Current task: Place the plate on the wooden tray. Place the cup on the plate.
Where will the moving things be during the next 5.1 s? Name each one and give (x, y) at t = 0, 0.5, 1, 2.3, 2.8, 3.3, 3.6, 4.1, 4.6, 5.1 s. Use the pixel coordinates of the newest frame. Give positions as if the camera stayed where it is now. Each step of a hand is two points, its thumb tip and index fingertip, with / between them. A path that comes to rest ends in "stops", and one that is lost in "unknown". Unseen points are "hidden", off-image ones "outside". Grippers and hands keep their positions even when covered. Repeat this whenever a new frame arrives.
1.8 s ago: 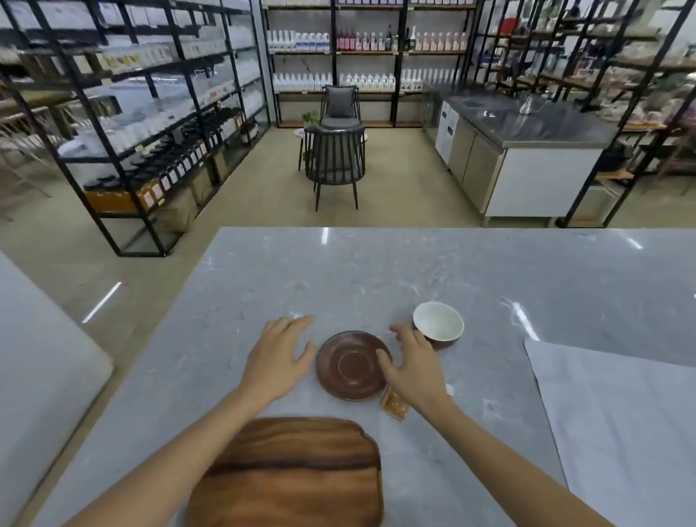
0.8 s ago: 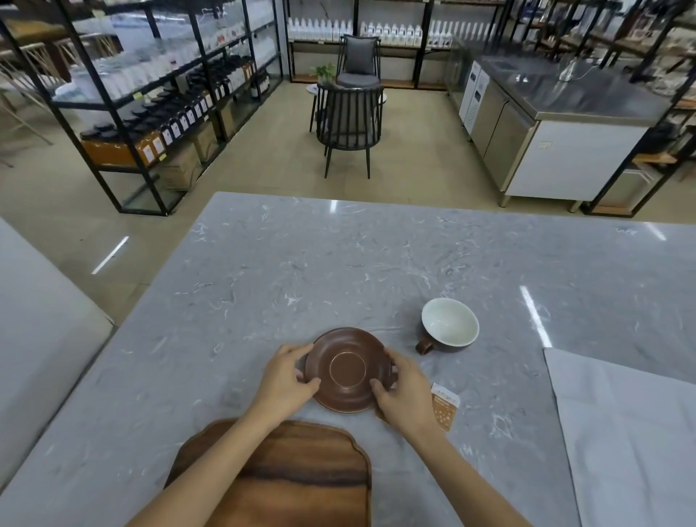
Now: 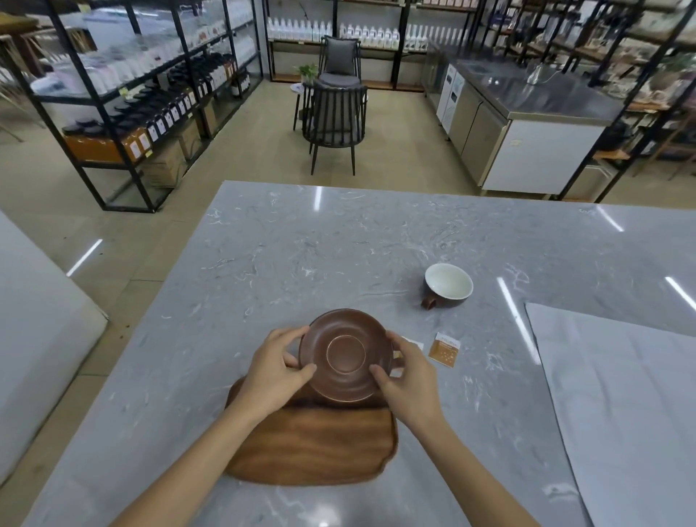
brown saucer: (346, 355) (326, 402) (324, 410) (321, 410) stops
left hand: (315, 366)/(309, 326) (291, 414)/(282, 373) (295, 440)/(279, 397) (296, 454)/(271, 405) (303, 396)/(291, 367) (405, 280)/(406, 259) (441, 280)/(437, 255) (433, 291)/(436, 266) (438, 291)/(438, 263) (432, 299)/(427, 261)
right hand: (372, 368)/(383, 331) (353, 419)/(362, 393) (340, 445)/(354, 419) (328, 469)/(342, 436) (396, 403)/(394, 389) (446, 314)/(436, 314) (440, 300)/(427, 302) (427, 300)/(416, 299) (435, 305)/(420, 304) (426, 314)/(409, 318)

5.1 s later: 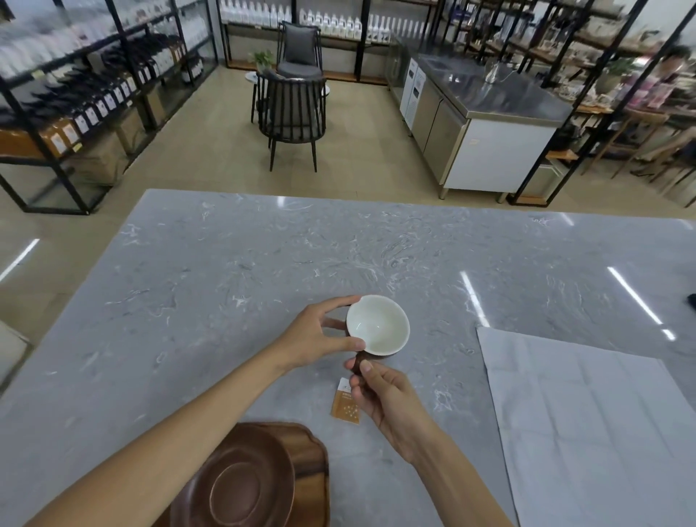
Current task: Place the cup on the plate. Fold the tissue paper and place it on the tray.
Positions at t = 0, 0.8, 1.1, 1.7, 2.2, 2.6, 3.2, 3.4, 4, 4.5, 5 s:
brown cup with white inside: (377, 326) (284, 430) (244, 471) (223, 499) (226, 495) (232, 487) (233, 484) (230, 491) stops
left hand: (367, 347)/(365, 298) (272, 478)/(254, 401) outside/(208, 446) outside/(186, 472) outside/(192, 455) outside/(194, 452) outside/(192, 455) outside/(193, 453) outside outside outside
right hand: (362, 363)/(343, 367) (274, 495)/(246, 519) outside outside outside/(244, 470) outside/(252, 464) outside/(259, 458) outside/(247, 476) outside outside outside

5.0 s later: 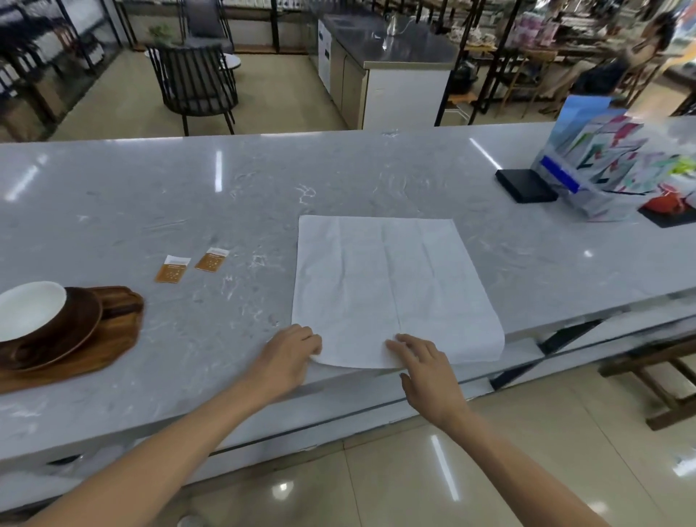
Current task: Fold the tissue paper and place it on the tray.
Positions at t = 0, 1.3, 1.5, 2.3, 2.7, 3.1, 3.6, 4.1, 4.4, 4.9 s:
white tissue paper: (391, 285) (345, 182) (343, 178) (328, 171) (332, 248) (333, 320) (332, 321) (333, 332) (330, 331) (324, 321)
left hand: (284, 364)/(306, 359) (174, 48)/(177, 51) outside (175, 82)/(181, 69) (182, 264)/(187, 254) (194, 322)/(198, 312) (235, 270)/(233, 270) (233, 273)/(229, 271) (230, 272)/(226, 271) (315, 307)/(313, 291)
right hand: (410, 382)/(393, 346) (549, 70)/(537, 72) (554, 19)/(544, 22) (474, 78)/(469, 81) (483, 239)/(475, 239) (472, 292)/(467, 290) (419, 262)/(420, 263) (414, 268)/(416, 264) (414, 264)/(415, 265) (323, 304)/(323, 285)

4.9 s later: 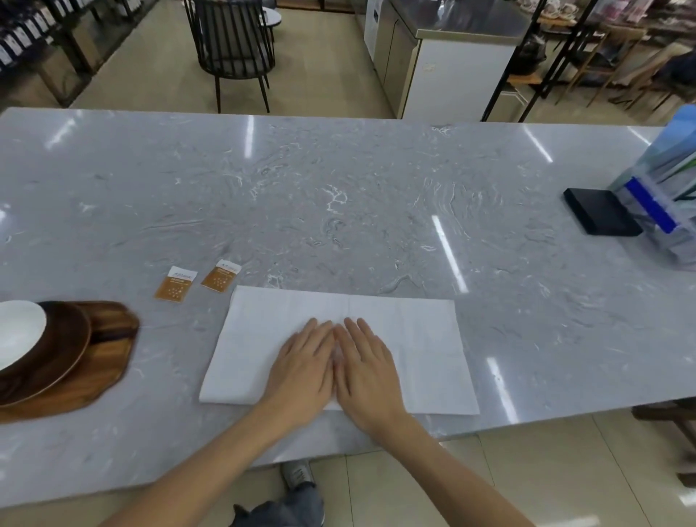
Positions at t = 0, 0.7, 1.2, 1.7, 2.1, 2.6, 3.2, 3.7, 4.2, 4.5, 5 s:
white tissue paper: (340, 348) (343, 352) (355, 339) (366, 311) (361, 298) (367, 297) (381, 294) (431, 345) (380, 312) (366, 319) (366, 315)
left hand: (332, 358)/(332, 331) (270, 366)/(250, 326) (320, 331)/(296, 298) (336, 244)/(341, 224) (344, 234)/(352, 214) (372, 412)/(372, 396) (381, 381)/(372, 376) (383, 391)/(382, 383) (313, 273)/(314, 270) (304, 280)/(301, 278) (345, 292)/(336, 285)
right hand: (341, 356)/(344, 327) (429, 376)/(447, 343) (448, 385)/(456, 350) (391, 434)/(399, 391) (389, 398)/(389, 368) (450, 362)/(441, 352) (447, 361)/(437, 347) (521, 359)/(531, 333) (429, 251)/(430, 234) (401, 260)/(402, 250) (380, 285)/(379, 268)

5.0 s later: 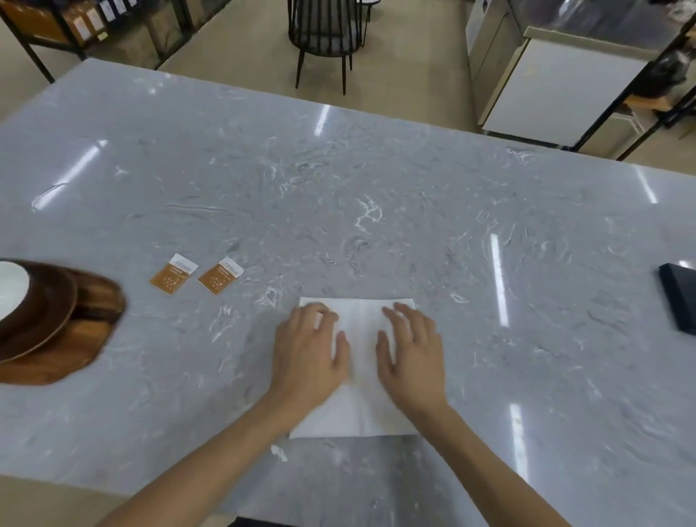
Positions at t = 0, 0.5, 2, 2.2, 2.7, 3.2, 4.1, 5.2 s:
white tissue paper: (357, 366) (359, 365) (366, 386) (368, 383) (376, 347) (402, 255) (356, 473) (360, 423)
left hand: (338, 335)/(333, 322) (348, 388)/(328, 342) (365, 318)/(370, 309) (362, 315)/(362, 307) (352, 280)/(356, 281) (342, 223)/(347, 220) (271, 512)/(283, 503) (342, 413)/(341, 376)
right hand: (384, 335)/(389, 313) (400, 382)/(409, 342) (448, 370)/(450, 367) (449, 362)/(453, 361) (453, 316)/(449, 312) (490, 247)/(485, 243) outside (379, 417)/(386, 380)

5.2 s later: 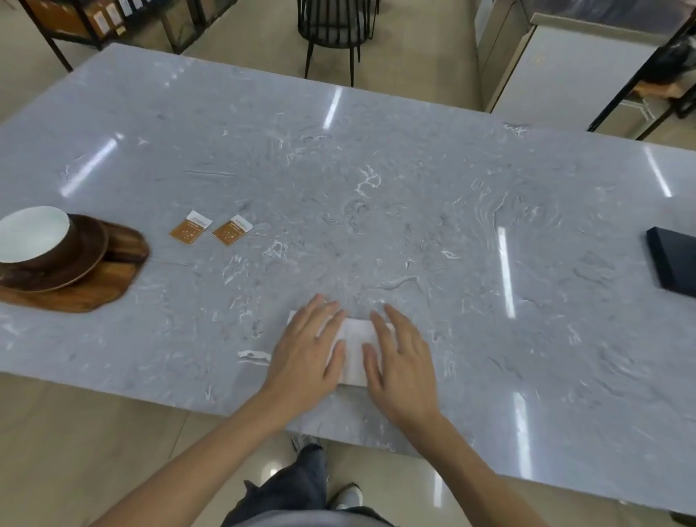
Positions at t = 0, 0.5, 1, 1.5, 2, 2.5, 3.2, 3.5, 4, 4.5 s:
white tissue paper: (355, 350) (347, 350) (365, 352) (357, 355) (393, 307) (384, 318) (385, 319) (382, 321) (381, 324) (379, 335)
left hand: (338, 339)/(338, 311) (330, 345)/(321, 303) (336, 358)/(318, 344) (377, 321)/(399, 284) (394, 264)/(396, 258) (362, 298)/(379, 292) (375, 310)/(378, 313) (378, 312)/(383, 278) (364, 314)/(377, 291) (352, 323)/(369, 324)
right hand: (372, 344)/(379, 315) (375, 347)/(384, 311) (420, 294)/(431, 273) (405, 337)/(418, 336) (438, 275)/(440, 273) (414, 328)/(414, 312) (406, 319)/(402, 301) (391, 317)/(407, 290) (392, 332)/(411, 289) (403, 341)/(395, 321)

